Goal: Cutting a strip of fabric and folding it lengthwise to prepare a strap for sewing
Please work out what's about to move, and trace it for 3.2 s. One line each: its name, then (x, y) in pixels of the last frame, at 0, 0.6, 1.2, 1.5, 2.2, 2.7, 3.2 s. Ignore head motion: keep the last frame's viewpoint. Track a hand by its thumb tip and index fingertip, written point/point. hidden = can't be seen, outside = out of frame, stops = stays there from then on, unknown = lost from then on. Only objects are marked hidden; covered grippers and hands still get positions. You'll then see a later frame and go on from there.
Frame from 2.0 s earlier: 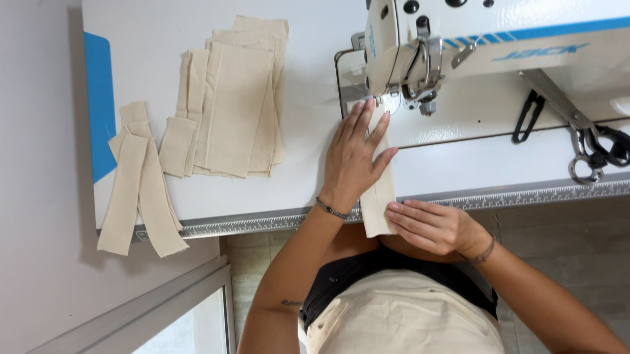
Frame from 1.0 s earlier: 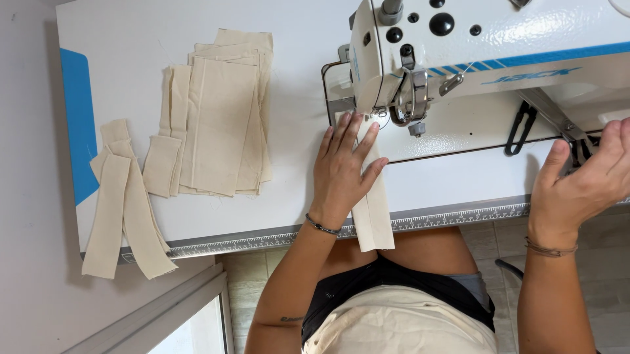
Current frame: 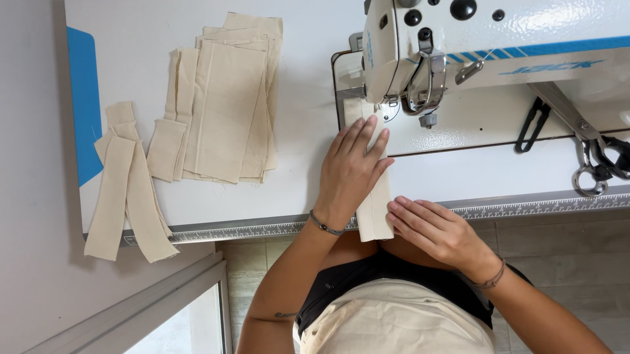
folded cream fabric strip: (370, 169) (369, 160) (365, 147) (364, 140) (360, 121) (356, 105) (354, 88)
left hand: (394, 157)/(388, 129) (389, 164)/(387, 138) (385, 151)/(385, 123) (384, 146)/(385, 120) (382, 140)/(382, 116) (380, 143)/(380, 120) (370, 142)/(373, 117)
right hand: (390, 223)/(387, 218) (385, 227)/(385, 214) (381, 226)/(383, 202) (380, 221)/(382, 194) (377, 206)/(378, 173) (378, 191)/(378, 158) (376, 179)/(376, 143)

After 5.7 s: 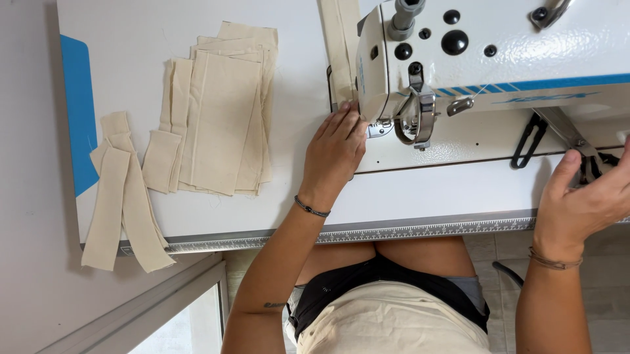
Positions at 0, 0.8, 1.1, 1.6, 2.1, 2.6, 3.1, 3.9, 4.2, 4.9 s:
folded cream fabric strip: (345, 57) (346, 56) (343, 56) (334, 57) (324, 71) (318, 87) (321, 85) (321, 143) (320, 173) (315, 177)
black thread snips: (529, 142) (529, 142) (529, 142) (513, 145) (375, 174) (361, 169) (354, 161) (430, 160) (477, 158) (487, 157)
left hand: (362, 133)/(365, 121) (362, 133)/(366, 119) (362, 128)/(365, 118) (355, 117)/(356, 124) (341, 127)/(336, 129) (332, 143)/(330, 140) (334, 145)/(333, 141) (336, 205)/(336, 202) (303, 188)/(309, 180) (307, 194)/(320, 180)
right hand: (574, 154)/outside (588, 154)/(612, 136) (569, 166)/(581, 147) (507, 163)/(528, 143) (382, 167)/(354, 180) (361, 157)/(347, 175) (351, 151)/(343, 168) (422, 170)/(432, 157) (465, 163)/(478, 137) (364, 252)/(353, 239)

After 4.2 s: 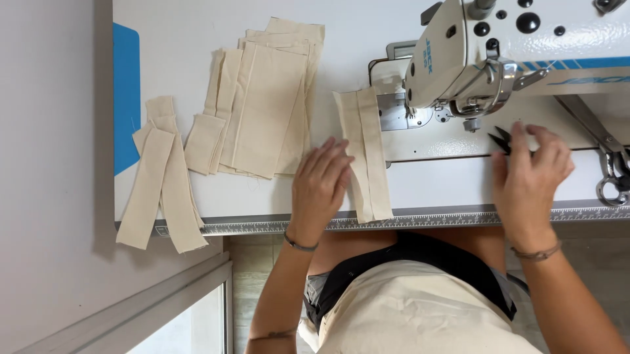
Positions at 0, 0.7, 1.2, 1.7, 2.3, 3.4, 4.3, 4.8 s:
folded cream fabric strip: (365, 153) (357, 160) (387, 180) (392, 178) (390, 177) (416, 194) (416, 192) (411, 187)
left hand: (349, 167)/(353, 161) (346, 177)/(360, 164) (388, 192)/(385, 171) (358, 174)/(349, 163) (365, 198)/(380, 186) (415, 189)/(410, 151) (417, 187)/(417, 145) (414, 184)/(411, 139)
right hand: (501, 151)/(517, 124) (403, 232)/(393, 218) (435, 199)/(436, 192) (441, 190)/(445, 186) (441, 168)/(448, 165) (419, 172)/(421, 140) (417, 168)/(420, 139) (415, 163)/(416, 136)

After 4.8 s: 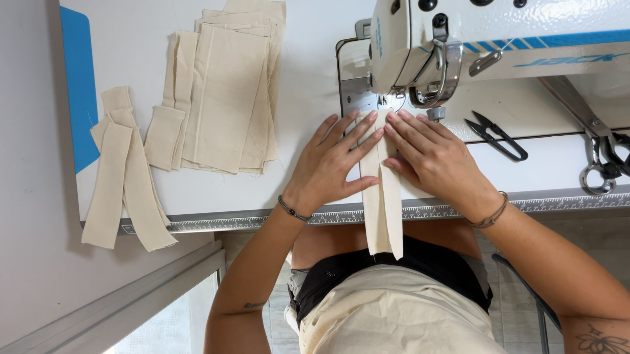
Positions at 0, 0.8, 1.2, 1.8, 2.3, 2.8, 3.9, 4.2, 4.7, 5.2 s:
folded cream fabric strip: (381, 183) (375, 168) stops
left hand: (385, 180)/(381, 132) (379, 161)/(377, 114) (379, 160)/(378, 115) (369, 188)/(375, 180) (375, 238)/(379, 212) (363, 233)/(370, 227) (384, 177)/(381, 150) (383, 173)/(382, 152) (395, 152)/(386, 117) (391, 147)/(392, 111)
right hand: (384, 158)/(385, 129) (382, 145)/(379, 119) (384, 143)/(380, 117) (388, 218)/(383, 199) (393, 228)/(385, 223) (399, 237)/(391, 233) stops

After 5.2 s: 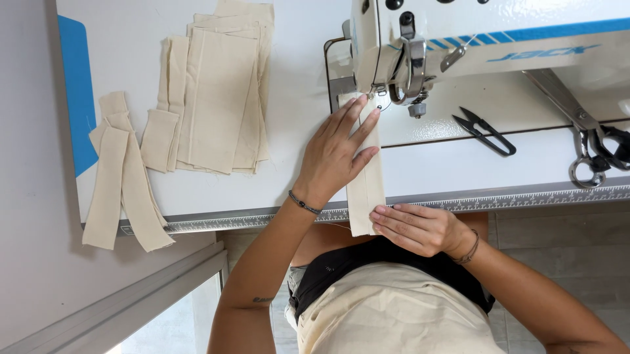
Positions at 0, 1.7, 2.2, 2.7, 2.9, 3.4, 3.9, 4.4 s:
folded cream fabric strip: (363, 164) (363, 165) (363, 167) (362, 162) (361, 163) (362, 157) (359, 148) (355, 137)
left hand: (380, 145)/(379, 108) (374, 146)/(375, 113) (374, 148)/(377, 115) (374, 142)/(376, 110) (373, 144)/(375, 112) (379, 140)/(379, 105) (372, 190)/(370, 165) (364, 184)/(365, 163)

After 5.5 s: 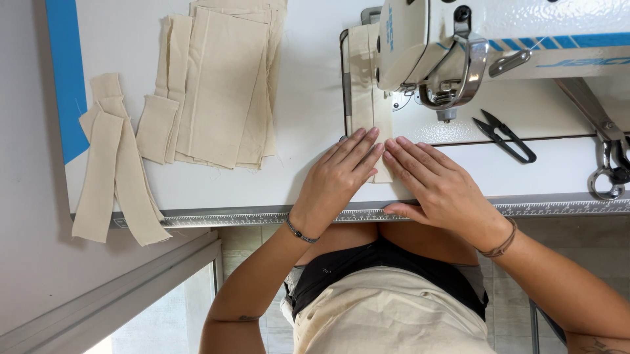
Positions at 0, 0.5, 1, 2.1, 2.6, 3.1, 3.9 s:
folded cream fabric strip: (369, 105) (369, 91) (369, 75) (367, 43) (366, 29) (365, 17) (365, 10)
left hand: (380, 167)/(383, 145) (376, 153)/(381, 133) (372, 143)/(383, 124) (371, 122)/(380, 107) (380, 127)/(382, 101) (376, 118)/(376, 96) (381, 117)/(377, 95)
right hand: (378, 208)/(384, 154) (379, 197)/(385, 142) (376, 187)/(386, 125) (381, 177)/(389, 119) (380, 175)/(387, 115) (581, 138)/(621, 117) (586, 144)/outside

